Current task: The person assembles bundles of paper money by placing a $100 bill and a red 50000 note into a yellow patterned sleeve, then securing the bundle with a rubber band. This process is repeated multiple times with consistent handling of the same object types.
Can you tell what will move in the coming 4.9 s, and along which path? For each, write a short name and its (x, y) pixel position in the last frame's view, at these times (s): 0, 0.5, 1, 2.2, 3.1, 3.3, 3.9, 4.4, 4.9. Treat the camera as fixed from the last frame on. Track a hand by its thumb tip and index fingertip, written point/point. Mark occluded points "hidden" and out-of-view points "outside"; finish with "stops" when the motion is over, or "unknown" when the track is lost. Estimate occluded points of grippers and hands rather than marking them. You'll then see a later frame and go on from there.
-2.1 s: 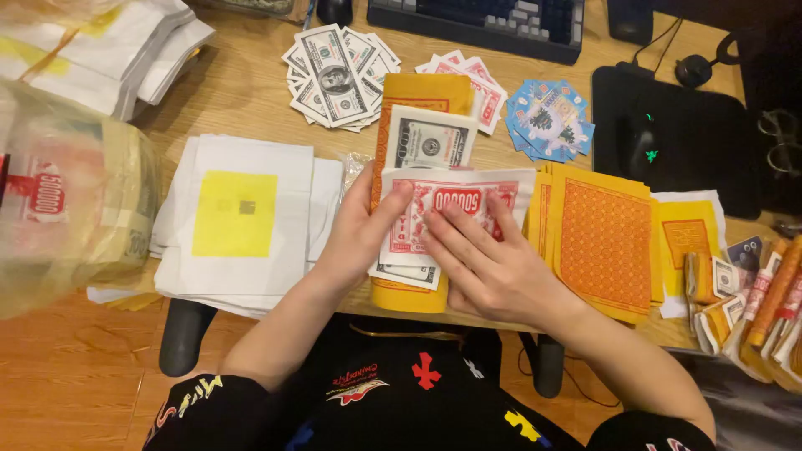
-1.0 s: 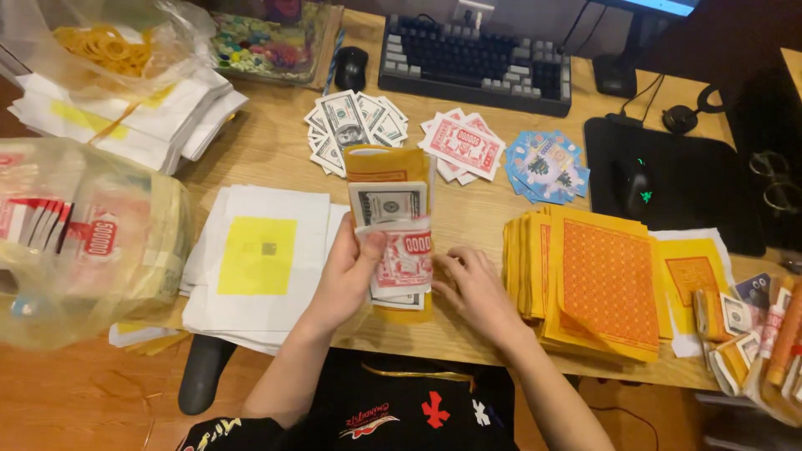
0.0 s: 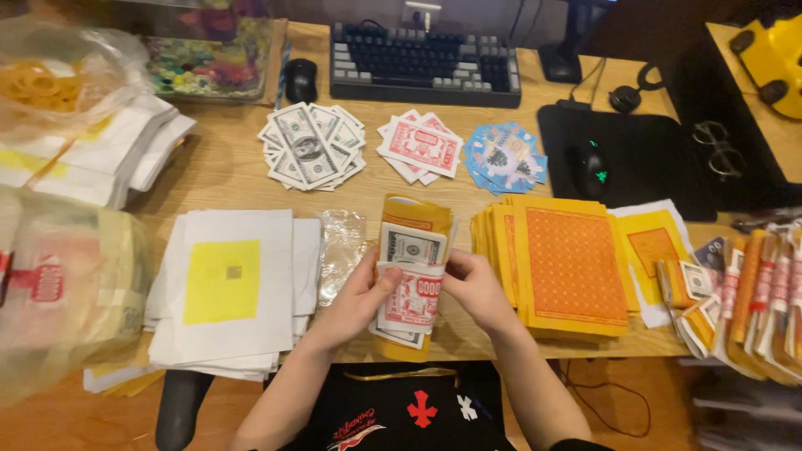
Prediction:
yellow paper bundle with $100 bill and red note: (410, 278) (420, 287) (398, 276) (426, 195) (488, 191) (458, 191) (448, 215) (450, 209) (450, 233)
left hand: (397, 270)/(406, 241) (408, 279)/(422, 257) (383, 265)/(390, 236) (453, 239)/(451, 235) (393, 207)/(405, 216) (416, 197)/(411, 151) (422, 209)/(441, 190) (423, 210)/(434, 184) (435, 216)/(450, 197)
right hand: (420, 276)/(417, 261) (447, 275)/(441, 273) (467, 288)/(460, 254) (463, 220)/(458, 223) (490, 200)/(514, 179) (468, 200)/(483, 183) (459, 226)/(474, 217) (490, 232)/(485, 228) (446, 221)/(452, 206)

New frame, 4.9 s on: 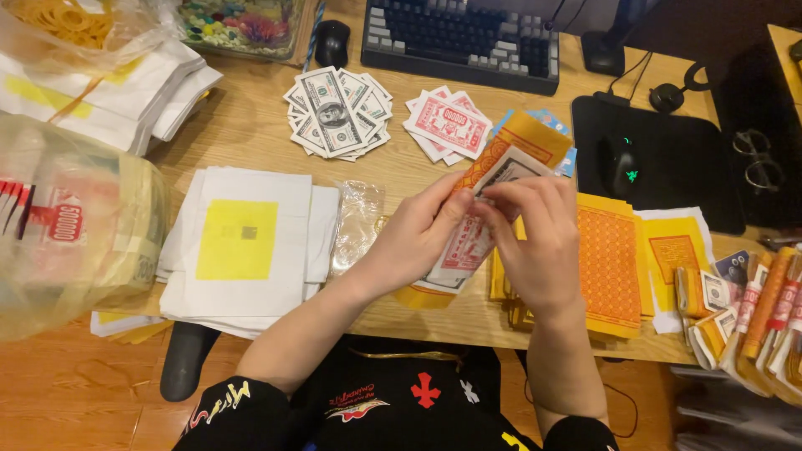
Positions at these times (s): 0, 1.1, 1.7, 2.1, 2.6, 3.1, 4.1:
yellow paper bundle with $100 bill and red note: (482, 213) (484, 198) (481, 188) (472, 190) (470, 188) (486, 181) (432, 190)
yellow rubber band: hidden hidden (480, 182) (474, 181) (472, 186) (487, 195) (450, 191)
left hand: (470, 194)/(486, 177) (458, 184)/(476, 162) (438, 175)/(455, 157) (452, 181)/(457, 161) (452, 179)/(455, 164) (464, 209)/(468, 189) (426, 181)/(430, 166)
right hand: (479, 201)/(488, 185) (479, 190)/(491, 180) (510, 183)/(541, 163) (506, 186)/(493, 194) (485, 192)/(481, 195) (485, 201)/(491, 182) (434, 248)/(447, 228)

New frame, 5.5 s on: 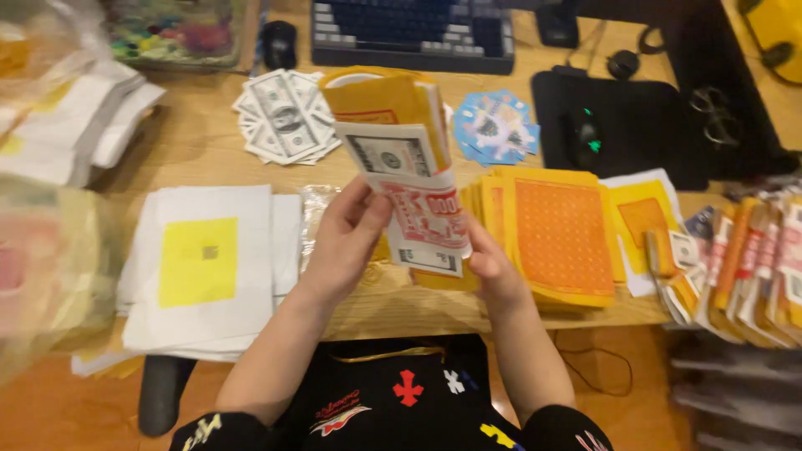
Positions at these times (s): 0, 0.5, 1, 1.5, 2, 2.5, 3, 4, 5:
yellow paper bundle with $100 bill and red note: (411, 182) outside outside stops
left hand: (384, 197)/(392, 165) (308, 225)/(319, 196) (260, 214)/(256, 192) (259, 222)/(250, 217) (248, 214)/(248, 207) (257, 224)/(252, 205) (254, 227)/(263, 209) (154, 211)/(178, 190) (208, 254)/(155, 235)
right hand: (462, 270)/(431, 198) outside outside outside outside outside outside unknown

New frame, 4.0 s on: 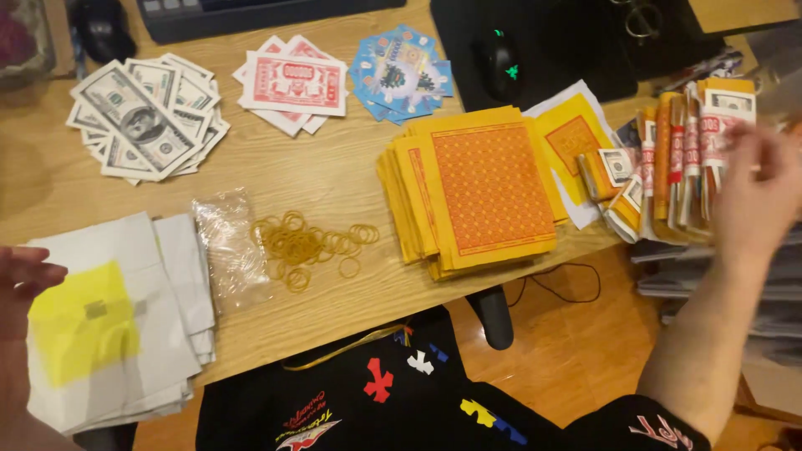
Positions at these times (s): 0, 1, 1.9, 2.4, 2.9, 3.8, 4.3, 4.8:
yellow sheet with orange pattern: (491, 185) (491, 185) (489, 176) (492, 188) (509, 173) (391, 178) (417, 201) (419, 201)
white paper sheets with yellow square: (85, 321) (85, 321) (70, 328) (96, 324) (82, 332) (330, 226) (345, 211) (349, 214)
left hand: outside/(18, 257) (98, 313)/(18, 313) (61, 322)/(52, 287) (73, 319)/outside (41, 331)/(43, 322) (290, 193)/(292, 207) (289, 186)/(295, 196) (295, 191)/(297, 194)

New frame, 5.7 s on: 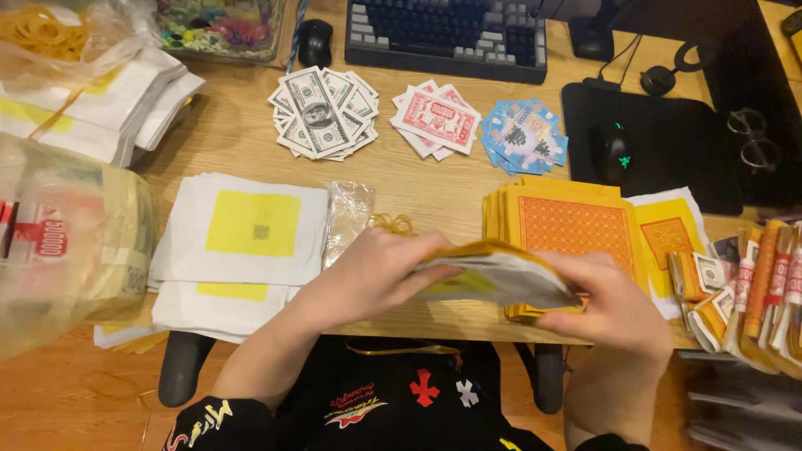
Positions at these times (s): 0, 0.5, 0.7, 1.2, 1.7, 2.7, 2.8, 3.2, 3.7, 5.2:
yellow sheet with orange pattern: (495, 252) (522, 229) (495, 208) (461, 291) (471, 314) (200, 156) (199, 159) (247, 176) (337, 218) (342, 215)
white paper sheets with yellow square: (482, 278) (509, 269) (485, 256) (446, 331) hidden hidden hidden hidden hidden hidden
$100 bill: (317, 110) (317, 110) (317, 110) (317, 110) (317, 110) (317, 110) (310, 106) (320, 76) (343, 212) (347, 207)
blue paper note: (526, 134) (526, 134) (526, 134) (526, 134) (526, 134) (526, 134) (526, 134) (526, 134) (526, 134) (547, 128)
left hand: (450, 272)/(452, 262) (403, 271)/(387, 261) (414, 263)/(422, 243) (381, 279)/(401, 262) (450, 294)/(464, 280) (201, 165)/(193, 146) (200, 166)/(193, 148) (239, 171)/(245, 160) (325, 188)/(346, 183) (337, 204)/(347, 190)
right hand: (540, 328)/(518, 262) (574, 261)/(576, 236) (550, 253)/(553, 222) (534, 294)/(508, 272) (513, 263)/(489, 258) (297, 129)/(319, 100) (307, 136)/(318, 99) (334, 85)/(330, 85) (354, 215)/(345, 219) (552, 119)/(556, 126)

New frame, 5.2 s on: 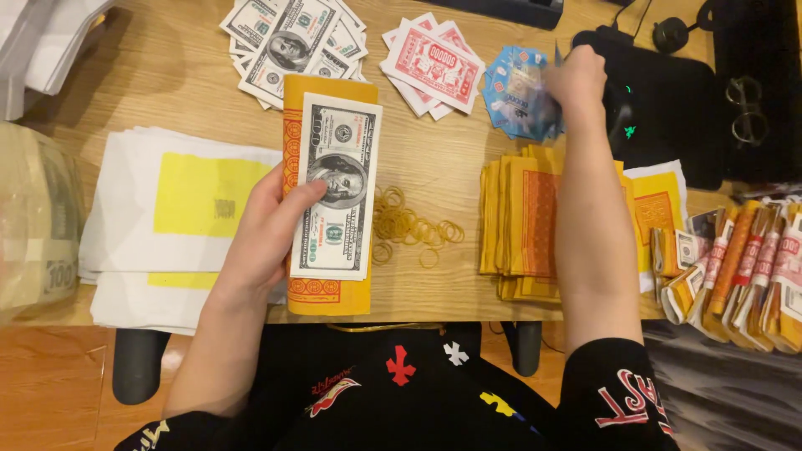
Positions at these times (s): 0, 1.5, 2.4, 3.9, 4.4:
yellow sheet with orange pattern: (330, 195) (294, 162) (326, 185) (349, 219) (366, 217)
$100 bill: (336, 187) (300, 155) (331, 170) (350, 201) (369, 220)
blue paper note: (553, 83) hidden hidden (385, 125) hidden
red 500000 note: (435, 65) (421, 58) (435, 140) (381, 212) (386, 228)
left hand: (324, 183)/(334, 162) (289, 161)/(286, 127) (318, 173)/(313, 145) (327, 192)/(331, 154) (351, 210)/(359, 163)
right hand: (558, 72)/(561, 79) (425, 97)/(420, 52) (448, 130)/(438, 60) (398, 308)/(388, 191) (404, 250)/(410, 195)

